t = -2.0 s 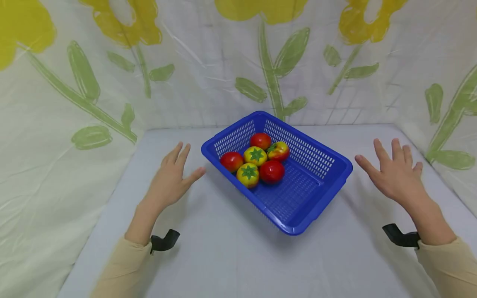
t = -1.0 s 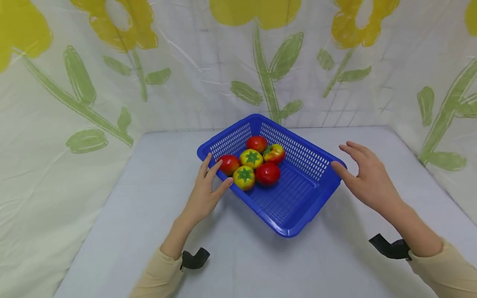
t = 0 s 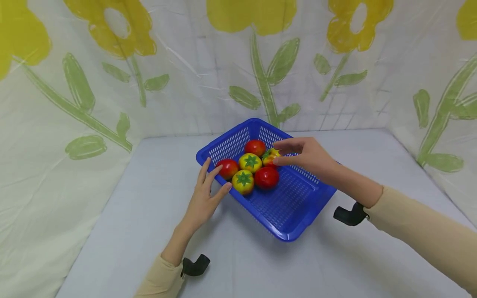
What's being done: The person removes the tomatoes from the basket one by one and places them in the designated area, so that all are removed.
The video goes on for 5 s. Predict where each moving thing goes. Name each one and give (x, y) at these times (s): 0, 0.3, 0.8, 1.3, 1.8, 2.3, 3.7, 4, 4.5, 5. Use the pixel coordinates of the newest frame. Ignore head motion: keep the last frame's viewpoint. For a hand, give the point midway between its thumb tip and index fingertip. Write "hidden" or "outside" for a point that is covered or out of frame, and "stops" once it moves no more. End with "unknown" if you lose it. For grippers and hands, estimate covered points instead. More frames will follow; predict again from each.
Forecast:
right hand: (270, 153) (258, 156) (247, 154) (258, 159) (247, 167) (242, 175) (241, 182) stops

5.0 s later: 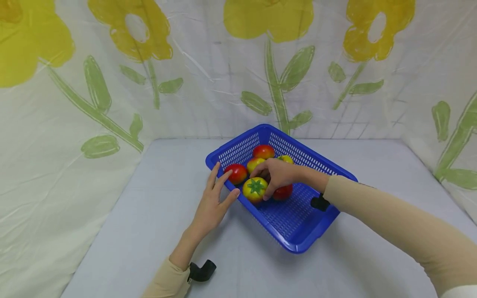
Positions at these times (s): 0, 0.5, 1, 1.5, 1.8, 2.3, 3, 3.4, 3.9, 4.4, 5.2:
red and yellow tomato: (256, 190) (258, 181) (261, 171) (269, 165) (278, 165) (291, 165) (314, 163) (326, 164) (347, 161) (361, 168) (373, 174)
right hand: (252, 188) (255, 180) (259, 170) (267, 164) (276, 163) (289, 163) (313, 162) (326, 164) (348, 161) (363, 168) (376, 175)

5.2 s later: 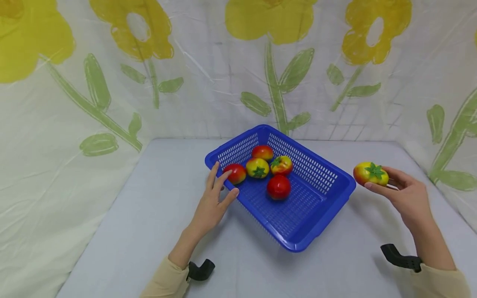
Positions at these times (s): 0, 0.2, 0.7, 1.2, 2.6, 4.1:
red and yellow tomato: (370, 175) (365, 178) (360, 181) (356, 186) (354, 186) (356, 192)
right hand: (372, 175) (366, 178) (360, 182) (355, 186) (353, 185) (364, 184)

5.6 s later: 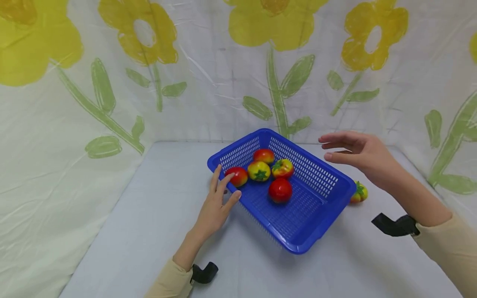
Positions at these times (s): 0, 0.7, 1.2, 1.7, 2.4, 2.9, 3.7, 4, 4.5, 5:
red and yellow tomato: (279, 190) (279, 190) (279, 190) (278, 193) (270, 202) (263, 201) stops
right hand: (322, 147) (277, 158) (274, 172) (273, 180) (264, 192) (261, 194) (257, 194) stops

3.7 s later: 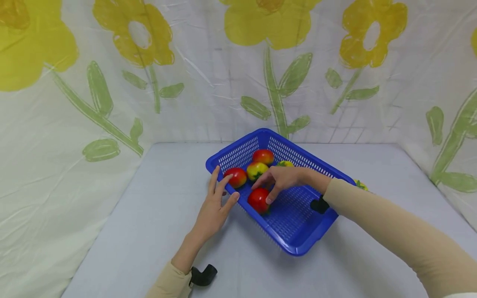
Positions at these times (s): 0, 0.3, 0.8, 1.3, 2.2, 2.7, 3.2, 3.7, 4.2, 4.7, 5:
red and yellow tomato: (259, 200) (260, 200) (259, 200) (259, 200) (265, 181) (274, 169) (280, 162) (295, 163) (315, 170) (350, 174) (368, 178)
right hand: (255, 195) (255, 195) (254, 197) (254, 197) (260, 178) (269, 168) (276, 161) (292, 161) (313, 167) (350, 171) (370, 173)

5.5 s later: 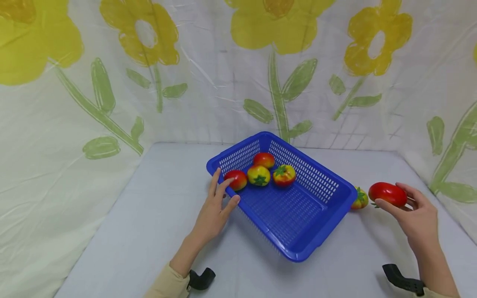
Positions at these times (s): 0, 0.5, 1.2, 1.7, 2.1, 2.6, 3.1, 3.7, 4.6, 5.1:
red and yellow tomato: (388, 195) (392, 200) (388, 206) (388, 206) (387, 205) (383, 203) (383, 206) (385, 203) (380, 199) (380, 198)
right hand: (386, 189) (394, 198) (391, 201) (387, 200) (389, 199) (384, 199) (382, 202) (388, 202) (384, 199) (384, 198)

